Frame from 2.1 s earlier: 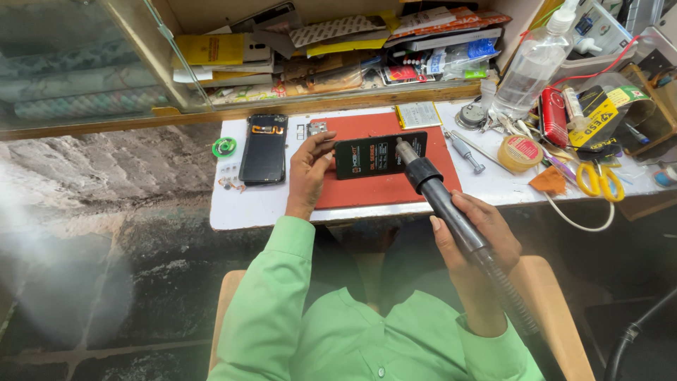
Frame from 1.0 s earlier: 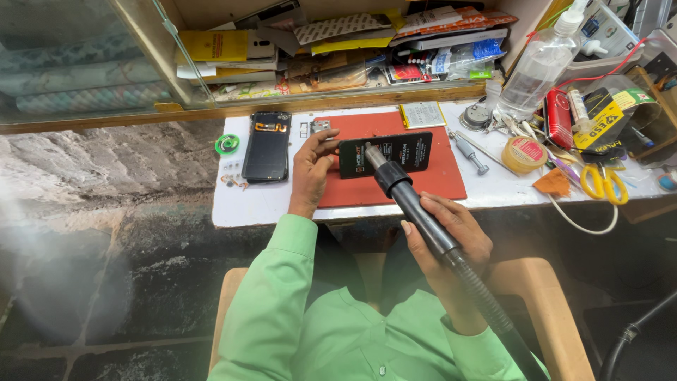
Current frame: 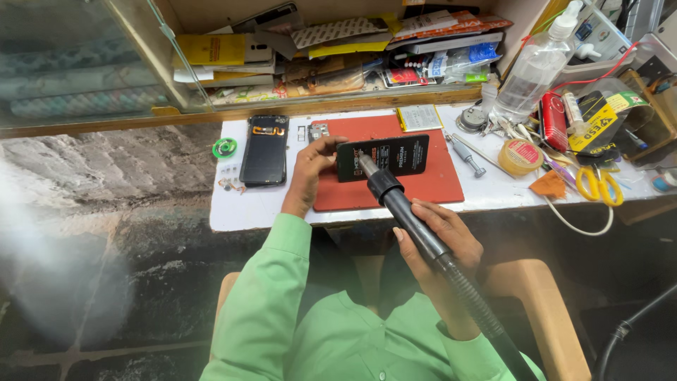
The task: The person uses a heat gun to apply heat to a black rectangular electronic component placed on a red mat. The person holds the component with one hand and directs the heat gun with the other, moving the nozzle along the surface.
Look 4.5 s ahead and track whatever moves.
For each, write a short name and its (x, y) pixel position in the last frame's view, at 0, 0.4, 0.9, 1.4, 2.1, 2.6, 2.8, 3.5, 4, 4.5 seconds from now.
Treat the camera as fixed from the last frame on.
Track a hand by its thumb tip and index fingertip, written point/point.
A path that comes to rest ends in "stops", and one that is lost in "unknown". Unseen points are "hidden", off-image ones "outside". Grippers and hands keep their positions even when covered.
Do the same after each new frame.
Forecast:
black heat gun with hose: (407, 216) (398, 215) (394, 217) (392, 219) (394, 230) (393, 234) (395, 230) (395, 233) (394, 232) (402, 238)
left hand: (331, 156)/(346, 139) (318, 127)/(350, 123) stops
right hand: (400, 230)/(414, 205) (391, 230)/(406, 202) (387, 233)/(401, 206) (385, 235)/(399, 208) (387, 245)/(400, 217) (387, 248)/(398, 220) (388, 247)/(401, 218) (390, 250)/(400, 223) (388, 249)/(399, 222) (395, 253)/(408, 226)

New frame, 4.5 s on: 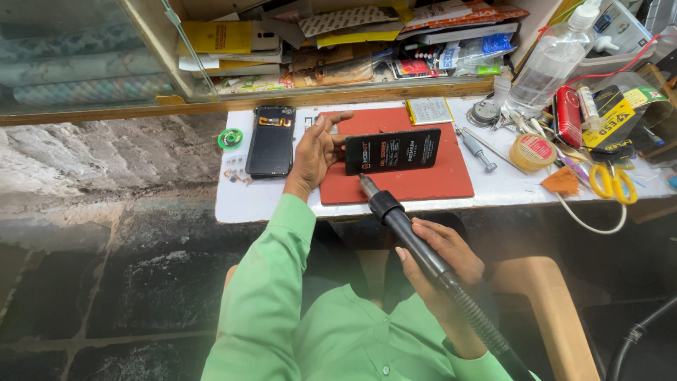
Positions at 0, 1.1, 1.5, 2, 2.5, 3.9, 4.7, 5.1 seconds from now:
black heat gun with hose: (408, 235) (431, 236) (423, 236) (440, 234) (445, 233) (463, 232) (467, 231) (469, 230)
right hand: (401, 250)/(416, 223) (421, 248)/(438, 224) (416, 250)/(433, 226) (434, 247)/(453, 225) (438, 246)/(455, 225) (456, 246)/(476, 224) (460, 244)/(482, 223) (462, 243)/(483, 223)

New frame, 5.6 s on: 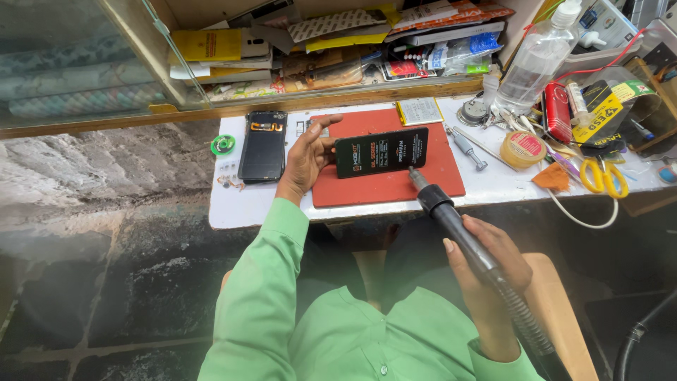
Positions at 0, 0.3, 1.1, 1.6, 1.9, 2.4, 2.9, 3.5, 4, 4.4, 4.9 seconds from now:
black heat gun with hose: (455, 229) (467, 227) (469, 220) (470, 217) (469, 218) (468, 215) (469, 211) (468, 209) (468, 207) (470, 201) (471, 200)
right hand: (449, 242)/(468, 220) (459, 240)/(478, 219) (462, 233)/(483, 212) (463, 230)/(484, 209) (462, 231)/(482, 209) (461, 228)/(482, 207) (461, 224)/(483, 202) (461, 221)/(484, 199) (462, 219)/(484, 196) (463, 215)/(485, 192) (463, 213)/(487, 190)

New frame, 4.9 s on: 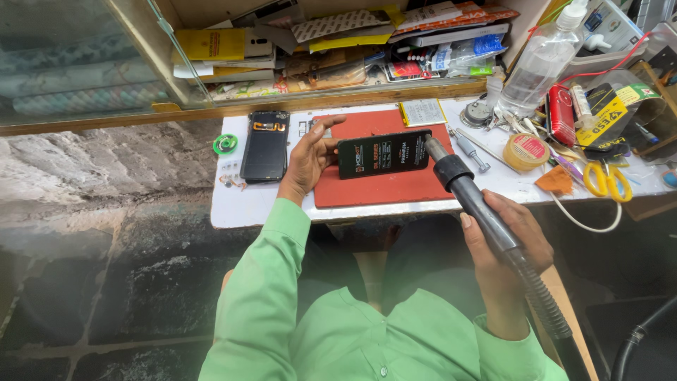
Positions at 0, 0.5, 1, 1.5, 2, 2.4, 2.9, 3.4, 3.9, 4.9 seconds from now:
black heat gun with hose: (474, 202) (470, 201) (466, 202) (458, 203) (450, 204) (444, 205) (434, 206) (429, 206) (426, 205) (412, 205)
right hand: (466, 215)/(490, 193) (463, 214)/(487, 192) (458, 216)/(480, 193) (453, 216)/(475, 193) (444, 219)/(464, 196) (439, 220)/(459, 197) (430, 222)/(449, 197) (424, 221)/(443, 197) (422, 221)/(440, 197) (408, 223)/(425, 196)

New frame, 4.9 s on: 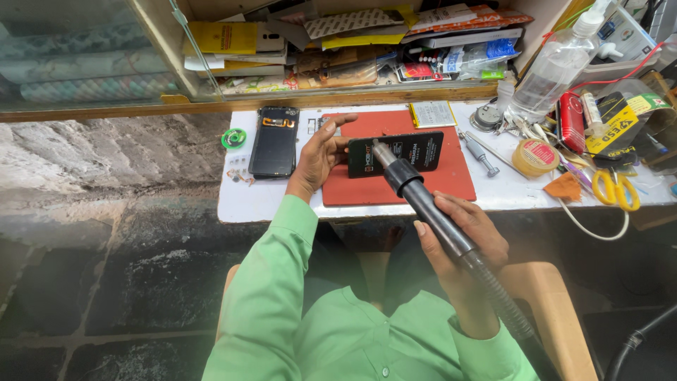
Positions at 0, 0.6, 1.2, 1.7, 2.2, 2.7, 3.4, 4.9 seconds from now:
black heat gun with hose: (425, 206) (416, 208) (412, 206) (406, 208) (404, 211) (404, 213) (403, 214) (406, 227)
right hand: (421, 224)/(439, 198) (411, 224)/(429, 197) (409, 225)/(425, 197) (402, 226)/(417, 198) (399, 227)/(415, 199) (400, 229)/(416, 201) (399, 232)/(414, 204) (400, 243)/(414, 215)

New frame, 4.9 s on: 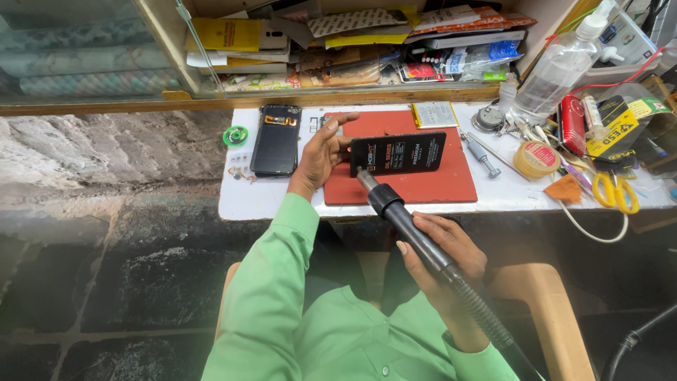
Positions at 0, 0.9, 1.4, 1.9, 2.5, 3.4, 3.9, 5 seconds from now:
black heat gun with hose: (408, 228) (409, 228) (405, 232) (407, 235) (414, 235) (419, 237) (420, 238) (431, 240)
right hand: (403, 244)/(417, 216) (404, 245)/(418, 219) (400, 249)/(414, 222) (402, 252)/(417, 225) (409, 250)/(423, 225) (414, 252)/(430, 227) (414, 253)/(432, 227) (425, 252)/(444, 229)

